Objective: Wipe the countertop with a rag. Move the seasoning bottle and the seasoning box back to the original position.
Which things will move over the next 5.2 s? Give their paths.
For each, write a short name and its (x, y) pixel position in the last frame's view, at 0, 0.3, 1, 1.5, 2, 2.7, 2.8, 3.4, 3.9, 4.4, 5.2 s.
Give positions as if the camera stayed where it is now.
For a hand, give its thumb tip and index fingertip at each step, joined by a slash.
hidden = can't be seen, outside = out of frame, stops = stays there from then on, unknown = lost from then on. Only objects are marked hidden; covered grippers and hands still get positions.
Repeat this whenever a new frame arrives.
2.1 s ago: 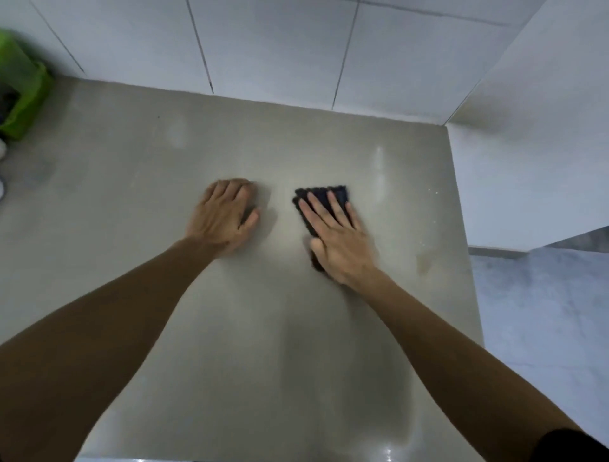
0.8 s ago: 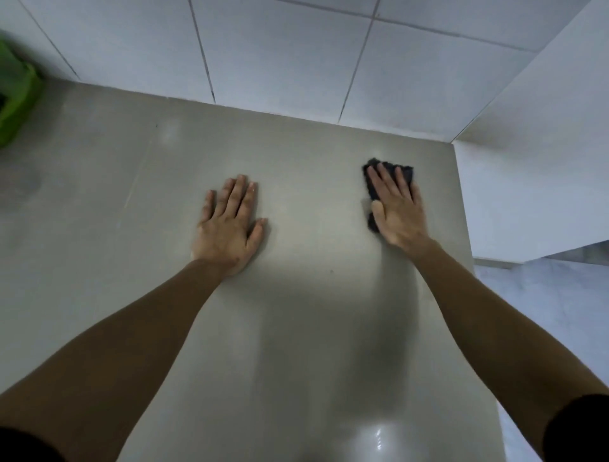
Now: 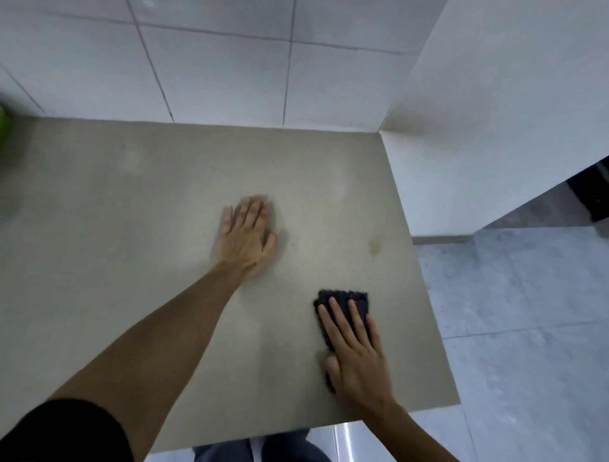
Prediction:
dark rag: (342, 326) (407, 289) (401, 229) (350, 220) (372, 149) (387, 201) (366, 197) (396, 334) (417, 360) (411, 350) hidden
left hand: (272, 230)/(261, 199) (303, 242)/(291, 210) (305, 241)/(293, 207) (305, 241)/(294, 207) (305, 241)/(294, 207) (304, 242)/(293, 209) (303, 244)/(293, 210) (299, 327)/(291, 284) (277, 344)/(262, 296) (174, 298)/(166, 257) outside
right hand: (332, 357)/(328, 307) (387, 295)/(394, 260) (383, 241)/(386, 212) (345, 240)/(336, 210) (355, 152)/(362, 135) (366, 212)/(370, 187) (344, 208)/(352, 182) (374, 349)/(371, 306) (394, 368)/(388, 325) (265, 298)/(256, 273) outside

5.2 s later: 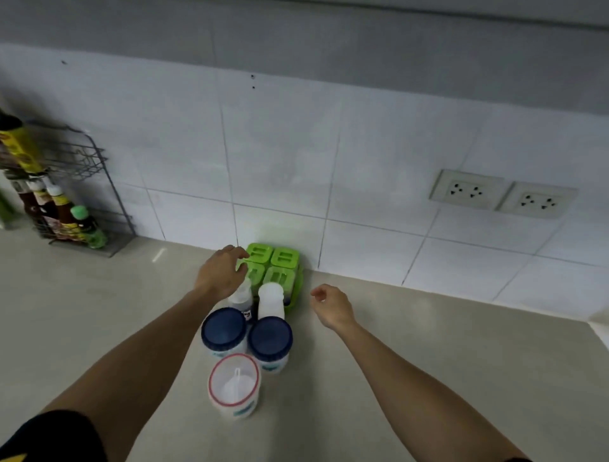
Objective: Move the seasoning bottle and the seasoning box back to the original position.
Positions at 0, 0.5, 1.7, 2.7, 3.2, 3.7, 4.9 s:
green seasoning box set: (270, 273) (269, 276) (344, 291) (343, 285) stops
dark seasoning bottle: (242, 300) (242, 300) (242, 300) (243, 295) (279, 299) (392, 324) (395, 274)
white salt bottle: (271, 302) (271, 302) (271, 302) (271, 301) (316, 317) (432, 326) (415, 279)
left hand: (244, 264)/(246, 256) (230, 276)/(234, 275) (302, 288)/(308, 288) (247, 299)/(254, 278) (280, 304)/(286, 281) (401, 318)/(403, 298) (400, 270)/(402, 252)
right hand: (311, 299)/(311, 296) (300, 291)/(293, 288) (377, 304)/(370, 297) (262, 306)/(269, 277) (315, 314)/(321, 288) (440, 317)/(434, 291) (427, 274)/(424, 259)

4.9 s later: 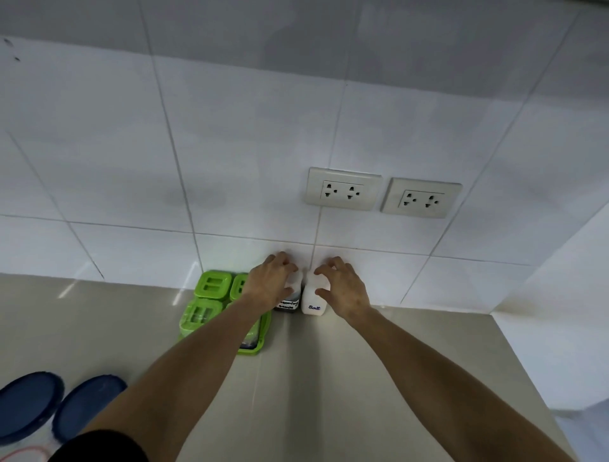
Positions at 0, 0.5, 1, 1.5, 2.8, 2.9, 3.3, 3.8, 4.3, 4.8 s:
blue-lidded jar: (26, 410) (30, 411) (34, 413) (71, 402) (346, 305) stops
blue-lidded jar: (88, 408) (88, 408) (87, 422) (119, 413) (383, 309) stops
red-rimmed clear jar: (24, 455) (24, 455) (24, 455) (24, 455) (24, 455) (24, 455) (24, 455) (24, 455) (24, 455) outside
left hand: (289, 288)/(294, 265) (167, 329)/(174, 303) outside/(55, 369) (30, 448)/(87, 368) (350, 320)/(359, 282) (350, 318)/(358, 282) (354, 315)/(357, 282) (344, 330)/(350, 292) (115, 387)/(122, 352) outside
right hand: (320, 290)/(317, 272) (239, 332)/(236, 318) outside/(104, 384) (99, 453)/(131, 375) (387, 326)/(388, 286) (386, 324)/(387, 287) (384, 319)/(386, 286) (374, 328)/(375, 306) (180, 407)/(183, 384) outside/(20, 443)

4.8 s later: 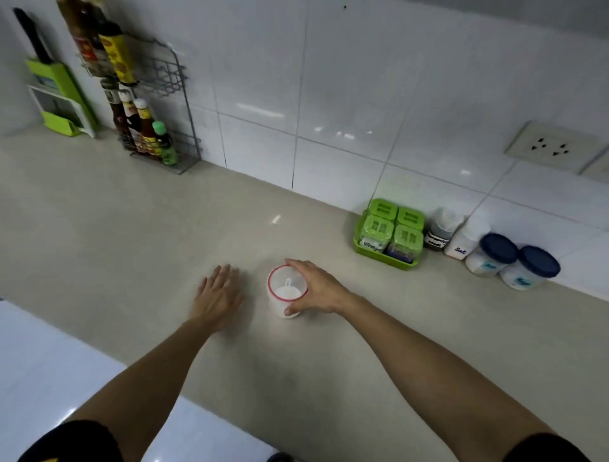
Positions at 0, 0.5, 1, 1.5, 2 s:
red-rimmed clear jar: (287, 291) (300, 292) (408, 303) (555, 318) (555, 294)
left hand: (243, 292)/(235, 269) (245, 305)/(235, 280) (356, 308)/(344, 280) (511, 341)/(481, 306) (513, 324)/(491, 294)
right hand: (284, 313)/(288, 262) (291, 311)/(303, 262) (419, 323)/(435, 279) (572, 330)/(596, 303) (574, 298)/(599, 279)

